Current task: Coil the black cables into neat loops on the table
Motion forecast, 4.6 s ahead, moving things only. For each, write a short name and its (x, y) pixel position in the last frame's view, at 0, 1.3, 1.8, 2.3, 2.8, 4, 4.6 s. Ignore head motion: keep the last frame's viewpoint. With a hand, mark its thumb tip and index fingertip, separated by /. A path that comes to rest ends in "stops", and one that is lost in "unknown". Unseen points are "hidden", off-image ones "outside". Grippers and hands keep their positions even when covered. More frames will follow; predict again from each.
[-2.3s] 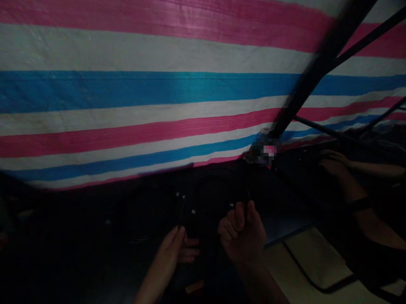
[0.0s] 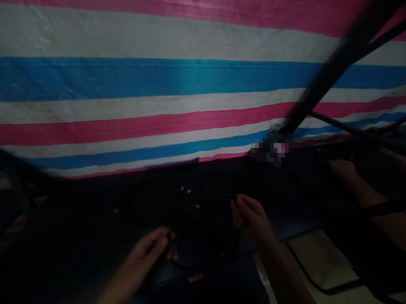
black cable: (204, 245) (215, 214) (207, 199) (200, 231) (197, 233) (217, 193) (217, 194)
left hand: (166, 235)/(175, 243) (176, 264)/(184, 263) (178, 203)/(188, 202) (192, 226)/(195, 230) (189, 239)/(191, 235) (203, 196)/(196, 183) (204, 200)/(196, 187)
right hand: (236, 197)/(233, 206) (249, 176)/(252, 184) (239, 199)/(232, 201) (214, 216)/(210, 200) (205, 224)/(203, 224) (233, 189)/(237, 177) (232, 189)/(235, 180)

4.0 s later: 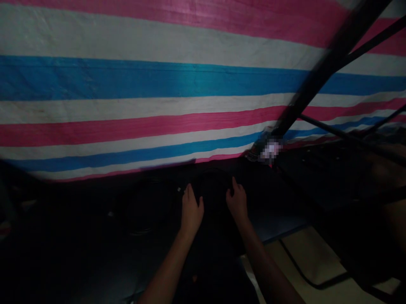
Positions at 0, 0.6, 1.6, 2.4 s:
black cable: (146, 207) (146, 207) (145, 202) (138, 201)
left hand: (200, 197)/(193, 185) (201, 201)/(193, 189) (141, 190)/(136, 182) (127, 183)/(126, 180)

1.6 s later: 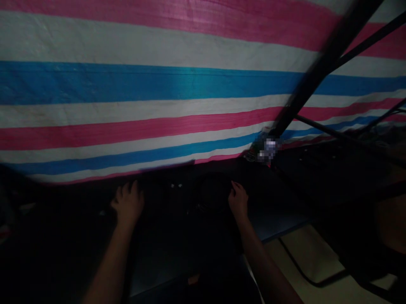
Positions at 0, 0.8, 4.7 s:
left hand: (140, 191)/(135, 183) (126, 185)/(125, 181) unknown
right hand: (233, 191)/(230, 182) (234, 188)/(233, 184) (250, 265)/(269, 275)

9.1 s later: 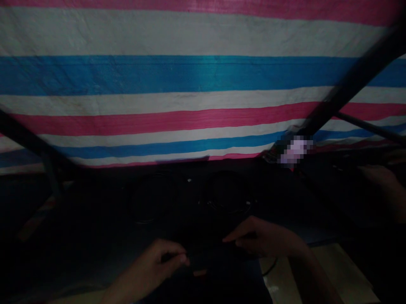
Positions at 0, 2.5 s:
black cable: (209, 247) (203, 242)
left hand: (187, 256)/(188, 261) (200, 263)/(201, 272)

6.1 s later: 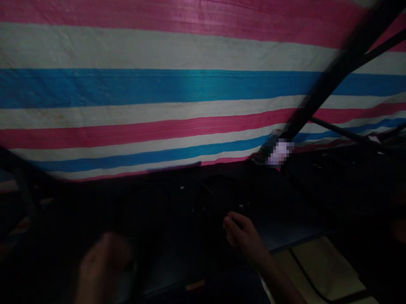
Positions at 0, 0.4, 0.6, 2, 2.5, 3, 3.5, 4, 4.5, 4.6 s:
black cable: (184, 220) (195, 233) (195, 234) (164, 256) (192, 262) (183, 246) (194, 249) (177, 239) (177, 229) (177, 227)
left hand: (128, 235)/(122, 263) (201, 252)/(209, 251) (204, 252)/(212, 252) (205, 237)/(185, 205) unknown
right hand: (224, 214)/(226, 227) (215, 214)/(210, 219) (215, 214)/(210, 215) (195, 221)/(191, 227) (196, 239)/(195, 252) (215, 240)/(224, 248) (200, 251)/(209, 258) (218, 244)/(218, 245) (220, 210)/(208, 222) (219, 209)/(206, 215)

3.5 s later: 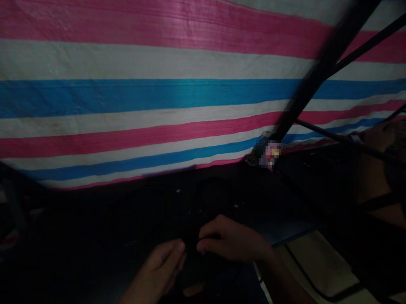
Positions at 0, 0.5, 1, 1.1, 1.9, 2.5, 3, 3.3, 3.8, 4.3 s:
black cable: (190, 249) (174, 241) (173, 231) (173, 229) (155, 212) (164, 222) (187, 247) (191, 246) (195, 242) (198, 254)
left hand: (183, 243)/(182, 263) (126, 227)/(116, 241) (136, 225)/(132, 249) (138, 224)/(136, 248) (124, 221)/(120, 247) (177, 245)/(177, 242) (161, 231)/(154, 232) (163, 225)/(155, 232) (167, 225)/(160, 237) (196, 243)/(194, 253)
right hand: (197, 251)/(205, 258) (214, 243)/(214, 244) (214, 210)/(203, 223) (213, 208)/(201, 215) (190, 285)/(179, 283) (208, 226)/(189, 231) (205, 213)/(199, 236) (206, 205)/(192, 218) (205, 219)/(199, 228) (201, 262)/(202, 257)

